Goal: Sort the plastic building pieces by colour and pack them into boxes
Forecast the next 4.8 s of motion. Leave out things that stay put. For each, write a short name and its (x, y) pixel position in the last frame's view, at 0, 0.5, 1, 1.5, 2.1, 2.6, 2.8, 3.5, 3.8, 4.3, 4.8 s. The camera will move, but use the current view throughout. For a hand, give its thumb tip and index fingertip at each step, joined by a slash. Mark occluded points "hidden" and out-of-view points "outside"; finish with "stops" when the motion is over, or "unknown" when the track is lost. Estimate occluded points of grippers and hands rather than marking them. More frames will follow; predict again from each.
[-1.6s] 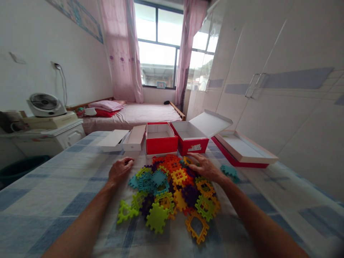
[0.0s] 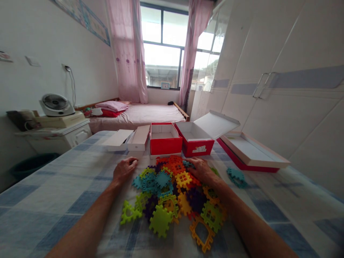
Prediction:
small teal building piece: (187, 164) (188, 160) (183, 158) (153, 182) (216, 157) (224, 168) (228, 172) hidden hidden hidden hidden
solid teal square piece: (163, 179) (163, 179) (163, 179) (158, 184) (215, 163) (229, 175) (229, 175) hidden hidden hidden hidden
bunch of teal frame pieces: (150, 183) (150, 183) (150, 183) (150, 183) (150, 183) (150, 183) (150, 183) (151, 183) (150, 183) (148, 184) (178, 154)
right hand: (188, 168)/(184, 161) (191, 163)/(187, 159) (186, 159)/(186, 163) (160, 187)/(160, 182) (215, 157)/(216, 151) (225, 162)/(223, 156) (188, 182)/(183, 175) (159, 183)/(161, 186) (151, 187)/(153, 181) (154, 188)/(153, 184) (181, 160)/(178, 158)

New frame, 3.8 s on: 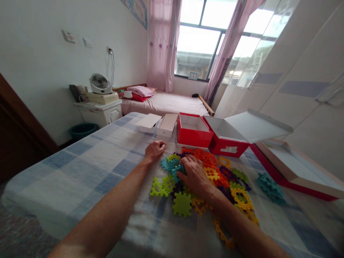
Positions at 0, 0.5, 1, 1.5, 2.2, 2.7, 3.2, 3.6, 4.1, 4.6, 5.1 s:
bunch of teal frame pieces: (175, 168) (174, 168) (213, 149) (254, 169) (251, 165) (251, 162) (255, 168) stops
solid teal square piece: hidden hidden (176, 173) (176, 173) (176, 173) (176, 173) (176, 173) (176, 173) (169, 168) (165, 168) (181, 152)
teal toothed building piece: (165, 164) (165, 164) (165, 164) (165, 164) (165, 164) (165, 164) (165, 164) (165, 164) (163, 165) (163, 165) (180, 154)
right hand: (178, 172)/(179, 167) (180, 174)/(179, 169) (215, 155)/(210, 152) (260, 170)/(260, 167) (236, 174)/(229, 173) (246, 171)/(240, 163) (228, 166)/(223, 163) (176, 178)/(182, 173) (171, 170)/(165, 161) (168, 175)/(165, 158) (184, 153)/(185, 151)

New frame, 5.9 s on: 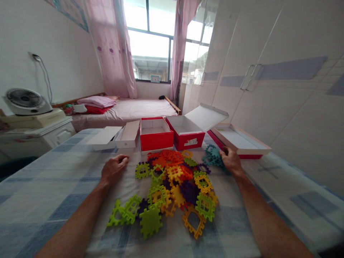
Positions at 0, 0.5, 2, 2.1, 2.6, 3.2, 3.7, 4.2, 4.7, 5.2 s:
lime green toothed piece: hidden (197, 175) (194, 174) (191, 176) (189, 172) (190, 171) (204, 184) (209, 177) (213, 170) (218, 163)
lime green frame piece: hidden hidden (186, 177) (186, 177) (187, 176) (189, 174) (205, 186) (210, 180) (214, 174) (219, 168)
right hand: (221, 150)/(222, 147) (192, 178)/(193, 165) (196, 171)/(193, 169) (193, 174)/(191, 172) (190, 165)/(187, 166) (191, 165)/(189, 163) (200, 177)/(189, 169) (191, 173)/(188, 169) (191, 168)/(188, 166) (212, 161)/(210, 159)

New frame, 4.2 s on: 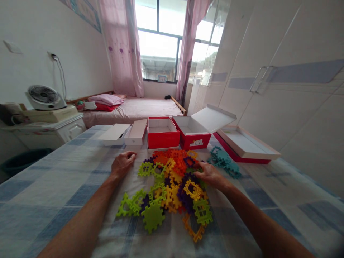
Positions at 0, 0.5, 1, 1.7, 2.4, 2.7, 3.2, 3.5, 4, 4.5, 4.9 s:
lime green toothed piece: (214, 177) (219, 171) (224, 164) (248, 175) (270, 184) (285, 199) (285, 199) (285, 199) hidden hidden hidden
lime green frame piece: (215, 180) (220, 175) (225, 169) (249, 179) (273, 188) (276, 193) (276, 193) (276, 193) hidden hidden hidden
solid green building piece: hidden hidden (200, 166) (200, 169) (265, 179) stops
lime green window piece: (146, 169) (146, 169) (146, 169) (146, 169) (146, 169) (146, 169) (146, 169) (146, 169) (142, 173) (156, 182) (153, 229)
lime green open frame piece: (159, 171) (159, 171) (159, 171) (159, 171) (159, 171) (159, 171) (159, 169) (157, 174) (142, 178) (155, 187) (153, 233)
solid lime green square piece: (153, 217) (153, 217) (153, 217) (153, 217) (153, 217) (153, 217) (153, 217) (153, 217) (153, 217) (153, 217) (156, 240)
right hand: (195, 172)/(193, 169) (196, 168)/(193, 166) (218, 162)/(215, 160) (202, 172)/(199, 164) (270, 172)/(275, 170) (206, 173)/(202, 173) (160, 172)/(161, 164) (160, 169)/(161, 166) (145, 171)/(142, 171) (158, 178)/(148, 173) (153, 225)/(145, 229)

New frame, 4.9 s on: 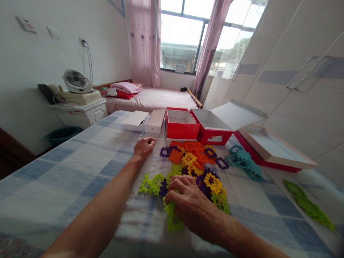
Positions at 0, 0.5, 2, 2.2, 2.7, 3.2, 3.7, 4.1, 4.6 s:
lime green window piece: (172, 209) (175, 186) (302, 189) (294, 186) hidden hidden hidden hidden hidden
lime green open frame piece: (173, 213) (176, 190) (303, 192) (296, 189) hidden hidden hidden hidden hidden
solid lime green square piece: (174, 219) (177, 194) (304, 194) (297, 191) hidden hidden hidden hidden hidden
lime green four-pane square piece: (221, 204) (221, 204) (221, 204) (221, 204) (223, 203) (238, 200) hidden hidden hidden
right hand: (173, 206)/(166, 208) (181, 184)/(171, 172) (307, 180)/(312, 185) (297, 174)/(299, 171) (216, 202)/(222, 177) (223, 196)/(223, 191) (168, 191)/(163, 184) (178, 157)/(171, 156) (159, 194)/(152, 182)

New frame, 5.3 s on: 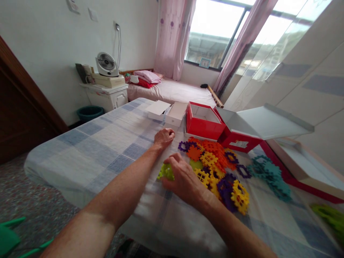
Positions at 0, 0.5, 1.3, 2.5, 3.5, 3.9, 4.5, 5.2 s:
lime green triangle piece: (164, 173) (161, 177) (147, 218) outside hidden hidden hidden hidden
lime green cut-out piece: (169, 173) (163, 179) (153, 220) outside hidden hidden hidden hidden
solid lime green toothed piece: (196, 165) (196, 165) (196, 165) (196, 165) (195, 165) (206, 157) outside outside
left hand: (173, 134)/(174, 134) (173, 134)/(174, 134) (172, 133)/(173, 134) (172, 134)/(173, 134) (173, 134)/(174, 135) (178, 138)/(178, 138) (213, 171)/(217, 165) (196, 163)/(204, 157)
right hand: (166, 177)/(164, 166) (166, 185)/(158, 169) (156, 224)/(150, 211) outside/(335, 192) (199, 162)/(198, 164) (209, 149)/(206, 150) outside (237, 191)/(232, 187)

